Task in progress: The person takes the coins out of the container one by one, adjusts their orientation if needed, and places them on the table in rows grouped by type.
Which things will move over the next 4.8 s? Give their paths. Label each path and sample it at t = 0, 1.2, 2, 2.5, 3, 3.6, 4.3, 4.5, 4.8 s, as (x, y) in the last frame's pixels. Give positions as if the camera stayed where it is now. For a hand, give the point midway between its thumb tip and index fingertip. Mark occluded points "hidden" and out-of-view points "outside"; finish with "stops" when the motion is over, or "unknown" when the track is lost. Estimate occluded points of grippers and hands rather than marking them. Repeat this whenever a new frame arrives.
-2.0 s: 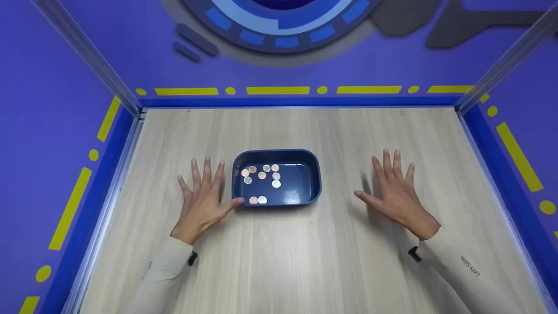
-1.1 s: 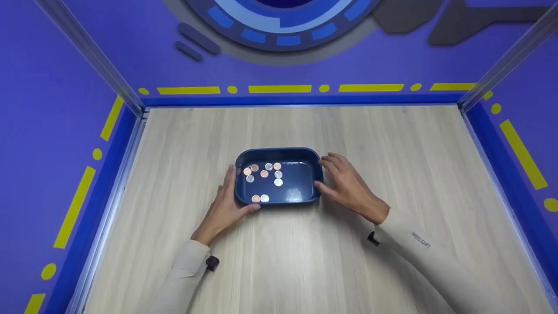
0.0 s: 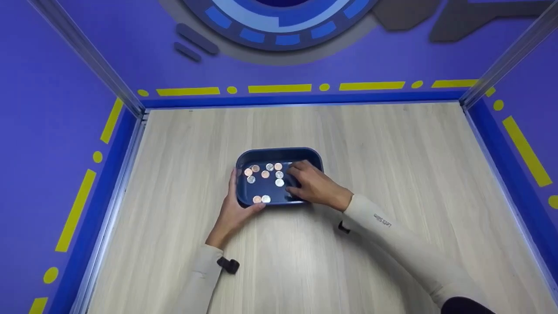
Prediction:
silver coin: (280, 182) (280, 182) (278, 182) (284, 179) (290, 176) (308, 170) (334, 168) stops
right hand: (289, 184) (282, 185) (282, 185) (282, 185) (292, 178) (312, 174) (337, 172) stops

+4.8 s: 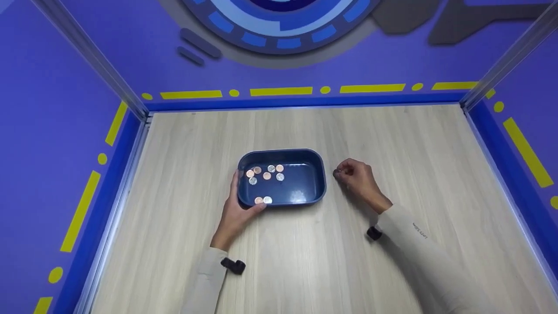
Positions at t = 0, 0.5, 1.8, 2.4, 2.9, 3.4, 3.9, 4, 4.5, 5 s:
right hand: (340, 176) (340, 176) (329, 169) (306, 171) (293, 175) (287, 179) stops

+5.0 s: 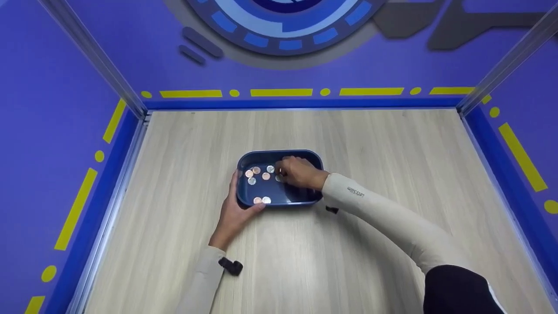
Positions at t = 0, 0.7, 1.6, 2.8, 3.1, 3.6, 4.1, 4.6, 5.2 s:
silver coin: (279, 178) hidden (295, 185) (335, 182) (339, 184) (341, 180) stops
right hand: (282, 181) (284, 183) (298, 190) (341, 185) (343, 188) (346, 183) (347, 179) (347, 179) (343, 176)

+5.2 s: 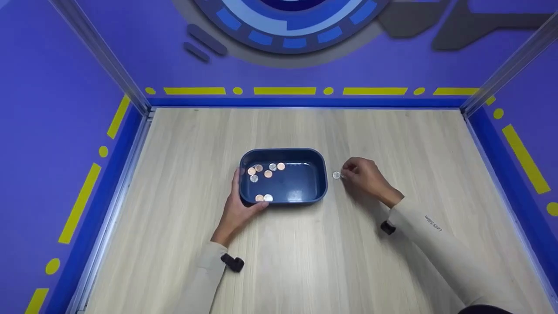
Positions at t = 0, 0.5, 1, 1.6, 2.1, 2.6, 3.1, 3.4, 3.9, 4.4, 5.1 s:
silver coin: (268, 198) (268, 198) (268, 198) (268, 198) (268, 198) (267, 198) (271, 195) (273, 192) (275, 190) (291, 182) (314, 170)
right hand: (345, 175) (324, 170) (304, 176) (279, 194) (270, 201) (270, 201) (274, 198) (277, 196) (280, 194) (288, 186) (318, 173)

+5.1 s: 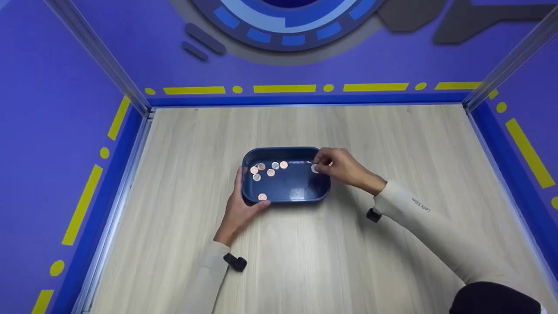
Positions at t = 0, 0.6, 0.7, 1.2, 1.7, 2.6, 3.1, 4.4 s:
silver coin: (315, 168) (348, 166) (352, 167) (356, 174) (356, 174) hidden hidden (355, 173)
right hand: (319, 171) (349, 168) (354, 169) (360, 176) (360, 175) (350, 172) (330, 173) (285, 185)

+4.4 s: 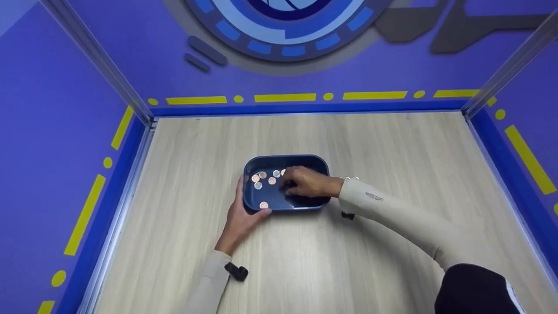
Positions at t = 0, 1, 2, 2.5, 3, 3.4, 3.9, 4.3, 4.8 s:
copper coin: (264, 205) (264, 205) (286, 187) (297, 178) (315, 172) (331, 171) (343, 179) (341, 188) (339, 188)
right hand: (286, 194) (266, 209) (281, 197) (298, 183) (317, 176) (333, 174) (346, 183) (345, 193) (342, 192)

